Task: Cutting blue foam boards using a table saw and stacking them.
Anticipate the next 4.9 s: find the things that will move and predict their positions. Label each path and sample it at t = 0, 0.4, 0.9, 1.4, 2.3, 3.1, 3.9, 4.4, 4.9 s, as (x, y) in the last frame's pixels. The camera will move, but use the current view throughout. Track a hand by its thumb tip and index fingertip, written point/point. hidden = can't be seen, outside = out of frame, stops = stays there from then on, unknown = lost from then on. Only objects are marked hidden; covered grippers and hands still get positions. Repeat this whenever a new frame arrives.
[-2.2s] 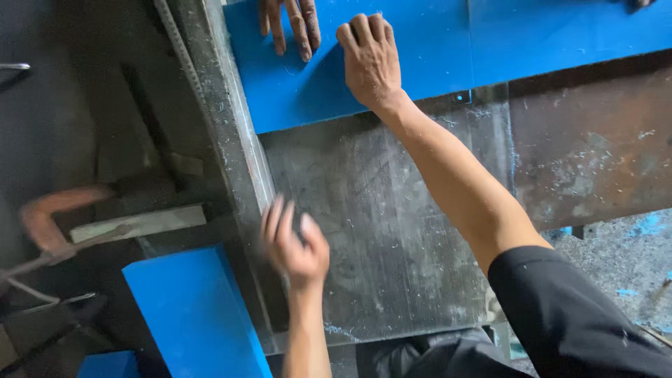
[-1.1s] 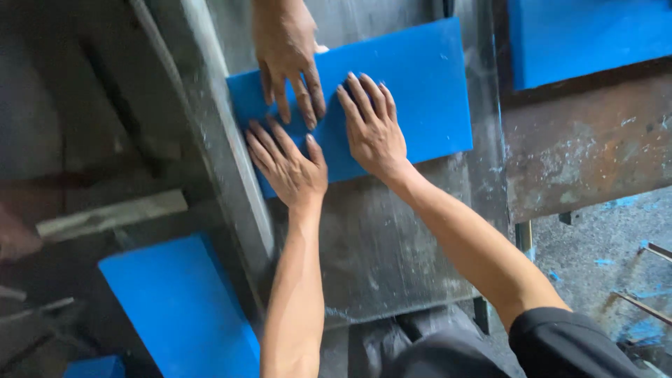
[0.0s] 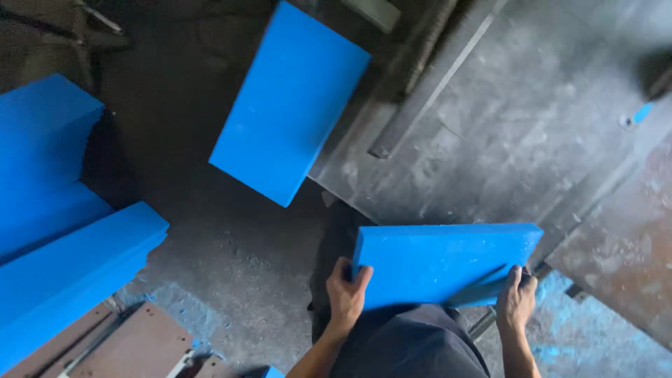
blue rectangular foam board: (443, 262) (283, 181) (268, 108) (263, 95) (281, 70) stops
left hand: (369, 261)/(361, 263) (226, 234)/(234, 227) (212, 174)/(212, 172) (184, 156)/(209, 153) (346, 73)/(336, 58) (425, 40)/(393, 6) (427, 41)/(389, 7) (424, 41)/(385, 8) (422, 40)/(384, 5)
right hand: (517, 262)/(520, 267) (354, 149)/(377, 131) (312, 67)/(322, 33) (316, 26)/(324, 26) (468, 147)/(471, 149) (492, 154)/(496, 151) (496, 148)/(503, 147) (498, 143)/(505, 142) (493, 145)/(500, 143)

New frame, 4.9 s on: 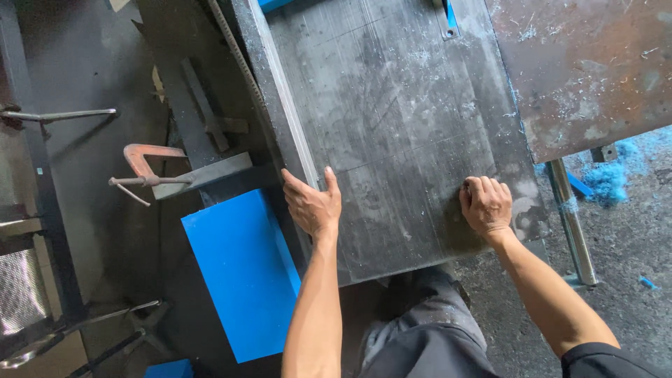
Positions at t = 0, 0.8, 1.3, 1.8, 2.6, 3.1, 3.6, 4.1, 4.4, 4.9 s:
blue rectangular foam board: (275, 3) (275, 3) (275, 3) (275, 3) (275, 3) (392, 26) (417, 119) (504, 119) (530, 159) (579, 280)
left hand: (329, 169)/(282, 170) (327, 168)/(279, 170) (325, 171)/(277, 172) (323, 173)/(278, 173) (313, 178)/(275, 176) (317, 188)/(286, 181) (314, 192)/(288, 186) (424, 187)/(405, 173) (431, 151)/(412, 143) (473, 315)/(435, 308)
right hand: (463, 188)/(468, 183) (463, 185)/(468, 180) (460, 186)/(465, 183) (461, 192)/(466, 191) (456, 193)/(462, 191) (393, 73)/(389, 54) (436, 157)/(435, 143) outside outside (593, 285)/(606, 274)

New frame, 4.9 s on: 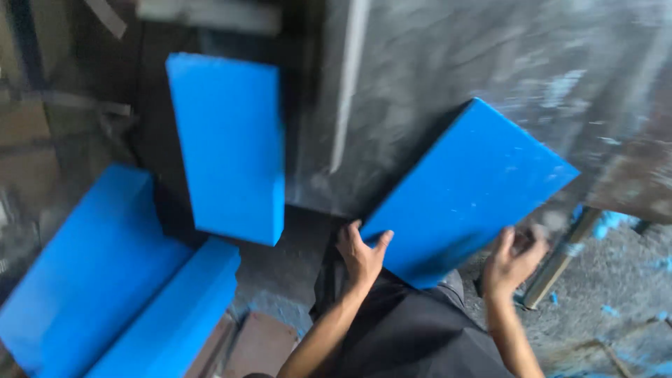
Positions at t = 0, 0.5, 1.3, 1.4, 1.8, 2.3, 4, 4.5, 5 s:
blue rectangular foam board: (467, 194) (340, 273) (167, 157) (160, 150) (199, 218) (278, 265) hidden hidden hidden
stack of blue foam boards: (230, 151) (230, 151) (196, 154) (183, 149) (210, 220) (283, 265) hidden hidden hidden
left hand: (391, 234)/(360, 221) (323, 325)/(316, 300) (186, 184)/(199, 170) (179, 188)/(199, 179) (207, 255)/(224, 249) (270, 295)/(284, 288) (419, 265)/(403, 249) outside outside
right hand: (509, 230)/(528, 225) (409, 287)/(415, 283) (238, 189)/(261, 169) (227, 189)/(250, 169) (244, 222)/(261, 205) (325, 246)/(333, 238) (525, 134)/(520, 137) unknown

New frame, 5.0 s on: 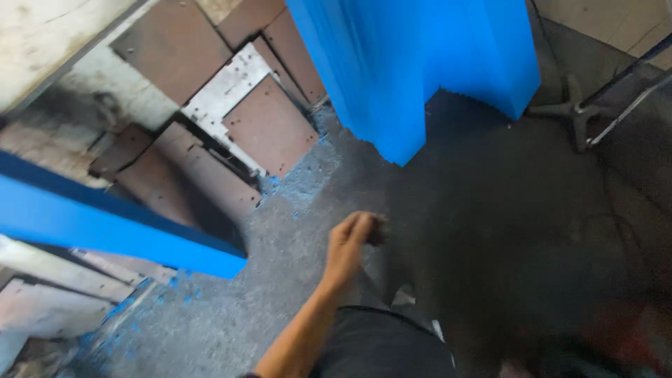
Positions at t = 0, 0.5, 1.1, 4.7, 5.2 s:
long blue foam board: hidden (360, 18) outside hidden outside
left hand: (373, 222)/(389, 233) (332, 108)/(331, 108) outside outside outside
right hand: (521, 357)/(520, 371) outside outside unknown

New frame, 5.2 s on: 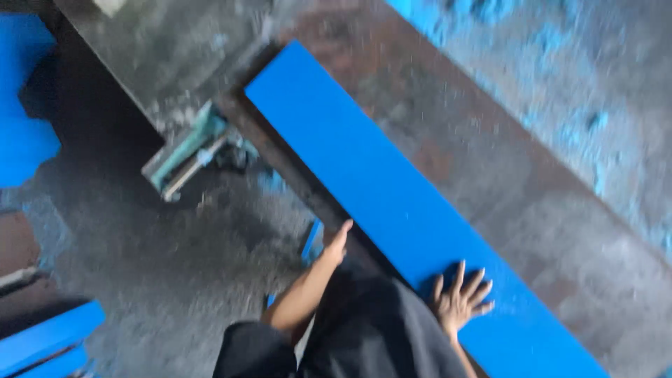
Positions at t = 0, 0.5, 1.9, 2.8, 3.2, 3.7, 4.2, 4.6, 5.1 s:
long blue foam board: (420, 226) (435, 198) hidden hidden hidden hidden hidden hidden hidden
left hand: (350, 219)/(338, 219) (344, 226)/(336, 215) (248, 367)/(253, 364) (210, 366)/(219, 362) (145, 351)/(152, 348) (94, 339)/(98, 339) (41, 314)/(51, 311) (46, 287)/(57, 285) (52, 193)/(59, 193)
right hand: (438, 276)/(463, 261) (462, 242)/(485, 227) unknown

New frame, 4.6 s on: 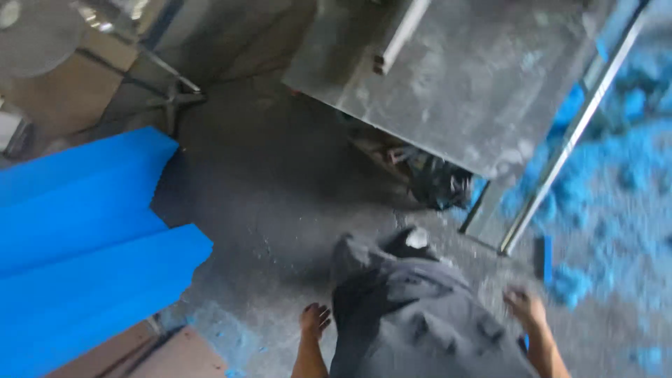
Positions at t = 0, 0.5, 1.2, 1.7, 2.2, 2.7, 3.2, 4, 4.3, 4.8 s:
left hand: (312, 299)/(314, 297) (326, 158)/(328, 160) (419, 3)/outside (428, 6)/(407, 8) (426, 5)/(404, 6) (427, 1)/(407, 7) stops
right hand: (501, 292)/(503, 289) (496, 261)/(498, 264) (455, 200)/(455, 204) (489, 105)/(494, 110) (478, 105)/(488, 109) (481, 102)/(489, 107) (480, 103)/(490, 108) (478, 99)/(488, 103) stops

